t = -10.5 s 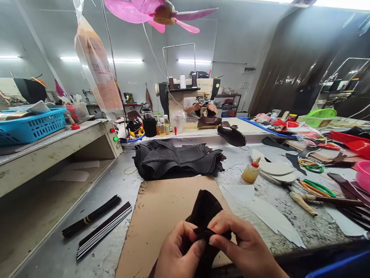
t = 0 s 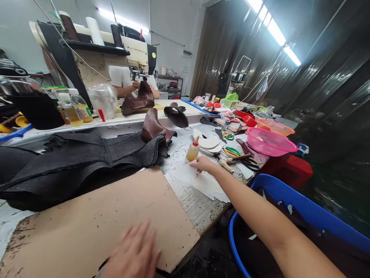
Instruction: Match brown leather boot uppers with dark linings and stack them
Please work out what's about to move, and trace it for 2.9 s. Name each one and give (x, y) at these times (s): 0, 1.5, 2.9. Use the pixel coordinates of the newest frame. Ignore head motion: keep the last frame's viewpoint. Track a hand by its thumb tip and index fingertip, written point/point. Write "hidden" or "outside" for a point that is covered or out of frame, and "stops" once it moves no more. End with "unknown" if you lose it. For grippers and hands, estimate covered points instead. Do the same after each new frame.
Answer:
left hand: (170, 247)/(171, 226) outside outside
right hand: (189, 166)/(191, 165) (190, 262)/(206, 275) outside

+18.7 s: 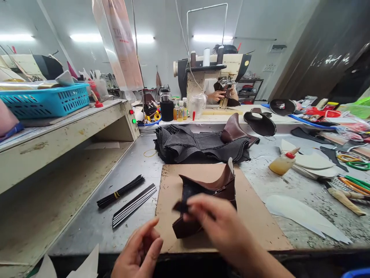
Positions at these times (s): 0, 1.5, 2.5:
brown boot upper with grey lining: (211, 197) (209, 200) (229, 206)
black reinforcement strip: (182, 207) (178, 215) (233, 217)
left hand: (167, 235)/(162, 219) (180, 215)/(183, 213) (240, 227)/(239, 229)
right hand: (185, 205)/(179, 213) (187, 209)/(184, 213) (244, 207)/(233, 205)

